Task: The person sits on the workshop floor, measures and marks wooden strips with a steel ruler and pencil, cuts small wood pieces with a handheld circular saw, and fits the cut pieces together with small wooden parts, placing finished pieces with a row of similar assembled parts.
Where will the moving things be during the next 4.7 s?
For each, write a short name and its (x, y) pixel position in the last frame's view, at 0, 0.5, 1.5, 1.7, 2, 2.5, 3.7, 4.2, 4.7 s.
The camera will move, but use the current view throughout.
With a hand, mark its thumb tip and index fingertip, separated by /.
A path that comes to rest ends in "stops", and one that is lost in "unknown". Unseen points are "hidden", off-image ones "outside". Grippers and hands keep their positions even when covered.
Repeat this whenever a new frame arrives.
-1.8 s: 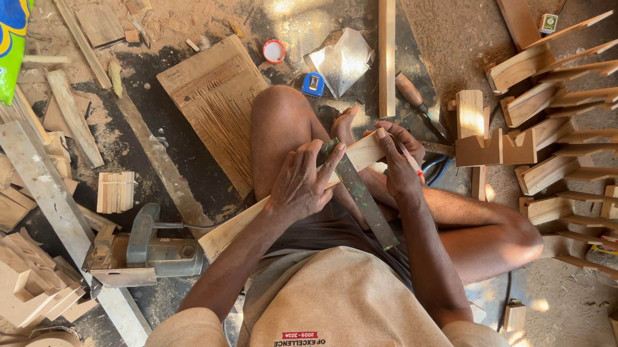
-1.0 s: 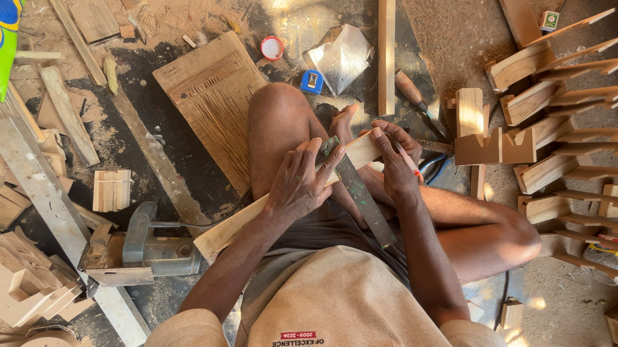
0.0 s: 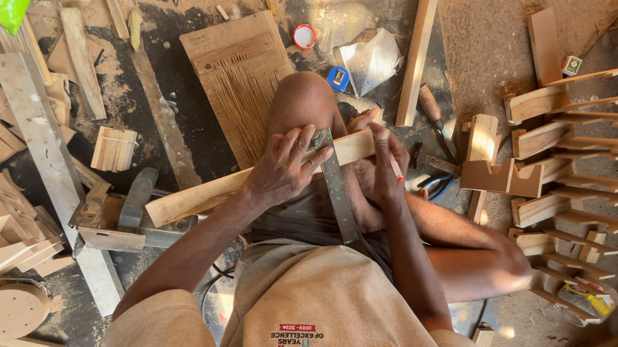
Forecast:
pale wooden strip with a wavy edge: (261, 178) (268, 182) (268, 184) (264, 183) (267, 175) (250, 179) (289, 170) (332, 173) (327, 176)
steel try square with green stock: (335, 186) (341, 188) (337, 192) (334, 191) (337, 184) (323, 186) (362, 183) (436, 21) outside
pencil with red end: (392, 162) (377, 203) (369, 191) (366, 188) (370, 188) (361, 197) (410, 180) (431, 209) (432, 212)
left hand: (317, 170)/(332, 146) (317, 171)/(335, 149) (315, 175)/(330, 153) (313, 176)/(328, 153) (312, 169)/(328, 146) (304, 170)/(321, 147) (334, 188)/(354, 153) (376, 8)/outside (389, 9)/(354, 4)
right hand: (383, 133)/(369, 125) (357, 185)/(360, 175) (345, 174)/(349, 160) (344, 175)/(346, 163) (348, 177)/(350, 164) (340, 181)/(341, 166) (388, 157)/(380, 155) (416, 184)/(407, 181) (416, 187)/(407, 185)

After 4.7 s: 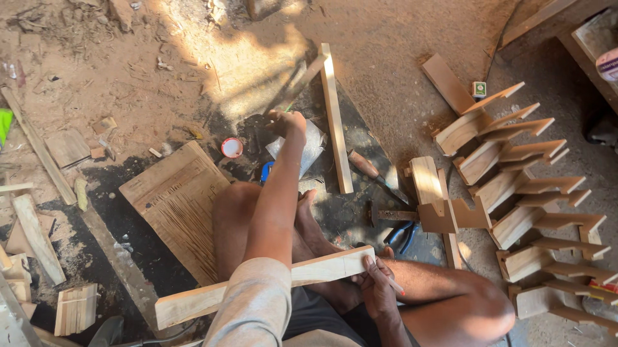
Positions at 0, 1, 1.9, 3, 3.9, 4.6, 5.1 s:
pale wooden strip with a wavy edge: (270, 284) outside (166, 207) (153, 195) stops
steel try square with green stock: (301, 85) (263, 102) stops
pencil with red end: (391, 280) (299, 254) (336, 234) (309, 207) hidden hidden hidden
handheld circular saw: (106, 334) (106, 334) (106, 334) outside (138, 316) (154, 252) (166, 249)
left hand: (292, 110)/(262, 114) outside (108, 247)/(99, 252) (77, 327)/outside (154, 336)/(123, 335) (96, 320)/(82, 316) (113, 339)/(93, 331)
right hand: (370, 258)/(362, 257) (282, 229)/(260, 232) (321, 225)/(322, 216) (322, 211)/(326, 195) (130, 297)/(129, 312) (131, 265)/(136, 257) (141, 254)/(149, 248)

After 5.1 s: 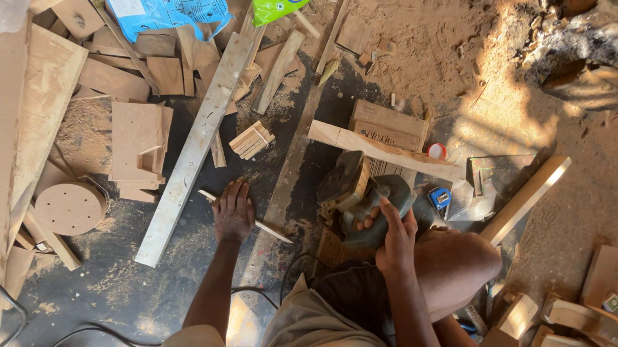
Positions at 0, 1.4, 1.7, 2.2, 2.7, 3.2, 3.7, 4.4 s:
handheld circular saw: (362, 198) (375, 212) (372, 195) (365, 190) (363, 192) stops
left hand: (249, 200)/(245, 181) (331, 142)/(327, 120) (332, 143)/(328, 122) (333, 144)/(328, 122) (335, 143)/(329, 122) stops
right hand: (385, 202)/(387, 201) (379, 220)/(384, 217) (380, 200)/(382, 197) (377, 193)/(379, 192) (375, 195)/(379, 198) stops

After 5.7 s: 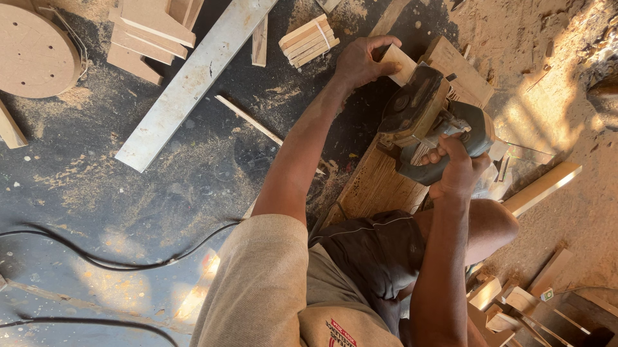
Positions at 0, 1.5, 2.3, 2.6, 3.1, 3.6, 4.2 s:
handheld circular saw: (435, 125) (435, 126) (435, 120) (436, 118) (437, 116) (438, 114) (440, 111)
right hand: (447, 137)/(451, 142) (448, 135)/(454, 139) (449, 132)/(454, 137) (450, 131)/(457, 135) (450, 129)/(457, 133) (452, 126)/(457, 131) (453, 121)/(459, 127)

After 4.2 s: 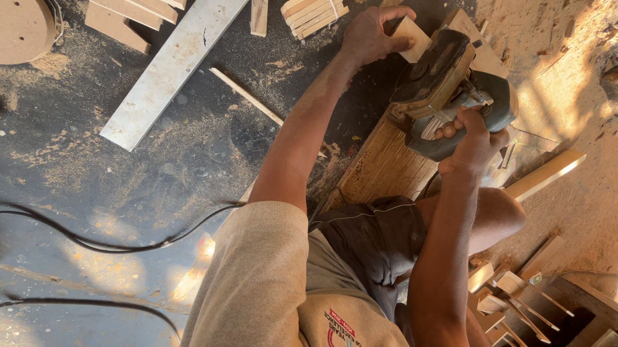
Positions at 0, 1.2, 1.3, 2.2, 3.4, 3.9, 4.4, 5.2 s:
handheld circular saw: (452, 96) (454, 90) (454, 89) (469, 76) (414, 9) outside outside outside
small pale wooden block: hidden (413, 40) (414, 39) (404, 32) (288, 119) (289, 126) (291, 129) (303, 128)
left hand: (423, 40)/(422, 7) (424, 42)/(423, 7) (425, 41)/(423, 6) (413, 29)/outside (281, 128)/(271, 114) (282, 133)/(274, 118) (283, 136)/(275, 117) (294, 121)/(293, 112)
right hand: (465, 108)/(471, 115) (466, 103)/(471, 109) (468, 103)/(473, 107) (467, 85)/(472, 85) (457, 17)/(454, 36) outside outside (563, 212)/(551, 190)

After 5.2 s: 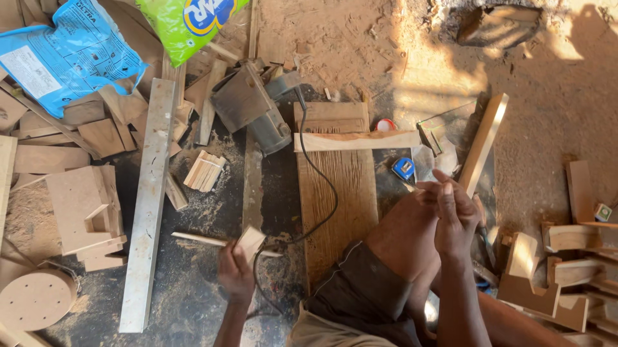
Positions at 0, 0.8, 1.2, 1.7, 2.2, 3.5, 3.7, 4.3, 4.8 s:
small pale wooden block: (249, 244) (457, 270) (486, 290) (466, 277) (506, 285) hidden hidden hidden hidden
wooden stand with notched uprights: (533, 282) (533, 282) (533, 282) (523, 285) (478, 256) (469, 254) stops
left hand: (237, 246)/(237, 238) (459, 264)/(463, 250) (489, 284)/(491, 271) (465, 286)/(462, 268) (497, 291)/(500, 275) (454, 275)/(458, 272) (459, 275)/(454, 272) (442, 275)/(446, 261) (441, 285)/(441, 262)
right hand: (445, 190)/(434, 175) (489, 245)/(463, 252) (512, 291)/(495, 277) (511, 297)/(528, 304) (450, 282)/(469, 276) (471, 301)/(482, 294) stops

